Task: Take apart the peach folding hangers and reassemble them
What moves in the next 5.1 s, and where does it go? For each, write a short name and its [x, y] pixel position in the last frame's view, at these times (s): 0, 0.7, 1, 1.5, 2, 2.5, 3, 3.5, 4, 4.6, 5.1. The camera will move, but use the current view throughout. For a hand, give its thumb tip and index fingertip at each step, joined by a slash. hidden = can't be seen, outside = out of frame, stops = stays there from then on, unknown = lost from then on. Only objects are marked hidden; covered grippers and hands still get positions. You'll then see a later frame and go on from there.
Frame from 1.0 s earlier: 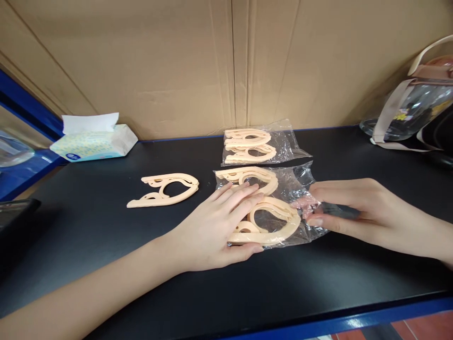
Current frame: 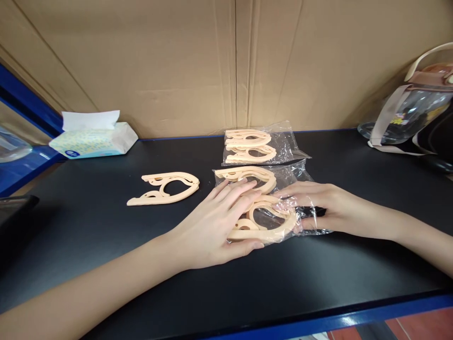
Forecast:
peach folding hanger: [166, 188] [166, 188] [166, 188] [172, 185] [176, 211] [212, 209] [269, 206] [289, 202] [353, 169] [276, 196] [257, 199]
left hand: [260, 244]/[265, 197] [269, 259]/[262, 182] [211, 187]/[202, 164] [174, 185]/[181, 170] [168, 223]/[186, 176] unknown
right hand: [294, 227]/[270, 207] [299, 201]/[281, 185] [303, 203]/[282, 185] [304, 202]/[287, 184] [313, 182]/[301, 171] [314, 200]/[296, 179] [307, 211]/[294, 211] [293, 228]/[282, 168] [355, 178]/[338, 149] [312, 206]/[294, 152] [298, 193]/[285, 156]

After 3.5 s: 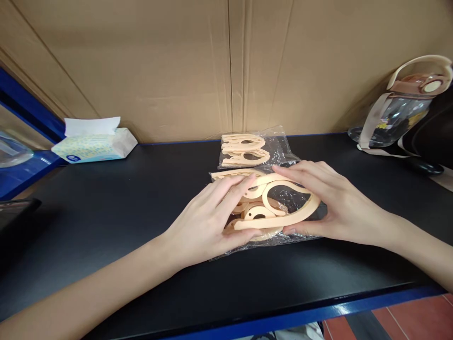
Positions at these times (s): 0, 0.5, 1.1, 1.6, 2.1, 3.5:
peach folding hanger: [276, 201] [338, 171] [268, 197] [250, 200] [249, 200] [253, 203]
left hand: [258, 229]/[264, 176] [243, 222]/[238, 172] [242, 222]/[240, 176] [243, 221]/[242, 177] [242, 224]/[247, 182] [252, 258]/[266, 202]
right hand: [282, 226]/[270, 171] [340, 179]/[325, 153] [301, 206]/[284, 155] [288, 194]/[275, 159] [298, 177]/[294, 157] [273, 230]/[251, 193]

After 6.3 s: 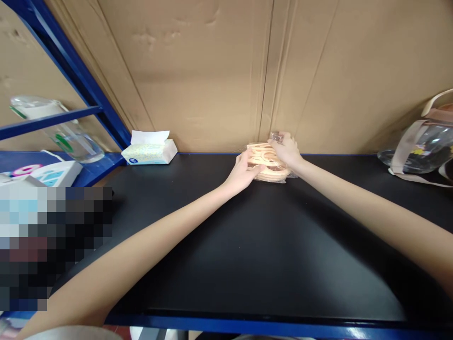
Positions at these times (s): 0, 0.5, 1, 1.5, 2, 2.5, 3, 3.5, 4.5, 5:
clear plastic bag: [268, 159] [268, 160] [274, 157] [274, 157] [274, 157] [274, 157] [274, 157] [273, 156] [263, 222] [283, 137]
bunch of peach folding hangers: [266, 159] [264, 160] [268, 158] [268, 158] [268, 158] [268, 158] [268, 158] [268, 156] [284, 221] [286, 225]
left hand: [266, 166]/[254, 148] [263, 167]/[253, 151] [268, 215]/[253, 186] [268, 221]/[258, 191] [270, 224]/[261, 192] [269, 223]/[262, 192] [260, 189]/[255, 182] [256, 145]/[253, 145] [234, 195]/[233, 194] [253, 104]/[258, 101]
right hand: [268, 140]/[276, 132] [264, 154]/[262, 147] [278, 216]/[266, 191] [277, 218]/[266, 193] [277, 218]/[265, 194] [277, 217]/[266, 192] [317, 162]/[304, 162] [282, 151]/[289, 157] [294, 196]/[296, 181] [337, 146]/[325, 144]

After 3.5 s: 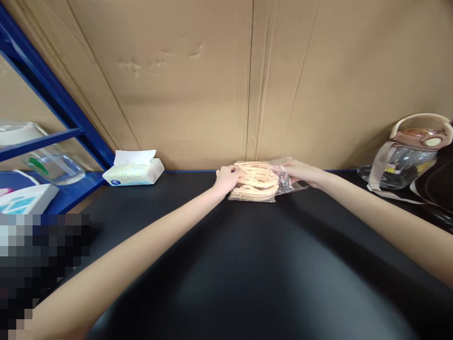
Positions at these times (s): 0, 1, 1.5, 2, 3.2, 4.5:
clear plastic bag: [260, 177] [246, 258] [263, 172] [335, 183] [343, 181] [343, 181]
clear plastic bag: [265, 191] [265, 191] [268, 188] [270, 186] [198, 251] hidden
bunch of peach folding hangers: [256, 177] [271, 247] [274, 250] [274, 250] hidden hidden
bunch of peach folding hangers: [253, 194] [253, 194] [255, 188] [256, 183] [275, 240] [255, 236]
left hand: [243, 166]/[241, 165] [218, 226]/[218, 223] [233, 140]/[237, 138] [248, 170]/[245, 169] [175, 228]/[168, 198] [240, 201]/[236, 192]
right hand: [268, 173]/[275, 178] [276, 228]/[280, 207] [314, 179]/[306, 171] [344, 177]/[342, 173] [280, 224]/[284, 212] unknown

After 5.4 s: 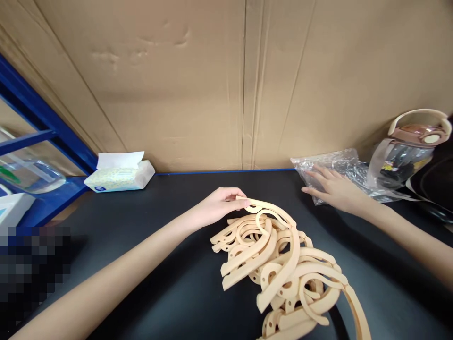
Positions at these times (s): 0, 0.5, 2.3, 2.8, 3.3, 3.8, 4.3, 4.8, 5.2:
clear plastic bag: [333, 173] [346, 177] stops
peach folding hanger: [277, 231] [282, 209] [291, 168] [293, 166] [294, 165] [285, 160] [289, 168] [251, 158] [245, 163]
peach folding hanger: [326, 293] [326, 293] [326, 293] [319, 290] [314, 288] [310, 287] stops
left hand: [253, 202]/[247, 210] [261, 165]/[264, 174] [271, 189]/[264, 187] unknown
right hand: [303, 187]/[304, 170] [279, 178]/[272, 173] [270, 138]/[269, 147] [276, 134]/[271, 141] [278, 132]/[272, 139] [306, 119]/[312, 112] [327, 140]/[341, 131] [273, 174]/[271, 162] [274, 159]/[268, 154]

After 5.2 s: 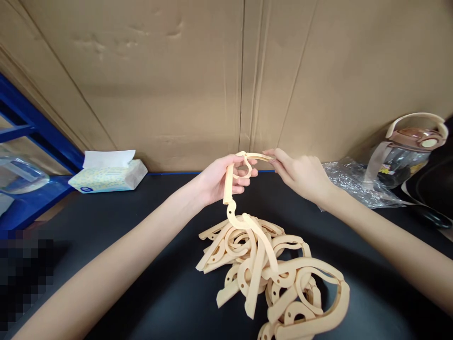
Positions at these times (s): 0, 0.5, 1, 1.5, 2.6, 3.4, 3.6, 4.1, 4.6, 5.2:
peach folding hanger: [242, 165] [249, 173] [256, 165] [264, 159] [309, 178] [249, 162] [250, 169] hidden hidden hidden
peach hanger arm: hidden [276, 182] [287, 187] stops
peach hanger hook: hidden hidden hidden [260, 172] [257, 185] [256, 188] stops
small peach hanger clip: hidden hidden hidden hidden hidden hidden [239, 176] [242, 164] [220, 195] [222, 199]
peach hanger arm: hidden hidden hidden hidden hidden hidden [260, 170] [286, 168] [277, 180] [290, 186]
left hand: [246, 160]/[252, 163] [257, 170]/[255, 176] [254, 147]/[257, 160] [258, 161]/[247, 177] [261, 172]/[255, 181] [247, 167]/[249, 168] [249, 176]/[252, 177] [241, 165]/[242, 177] [226, 182]/[218, 186] [226, 247]/[206, 245]
right hand: [273, 162]/[267, 156] [266, 168]/[262, 177] [273, 165]/[272, 172] [269, 158]/[265, 156] [278, 153]/[275, 161] [271, 169]/[264, 161] [264, 173]/[263, 171] [277, 157]/[276, 167] [267, 185]/[270, 185] [242, 207]/[247, 214]

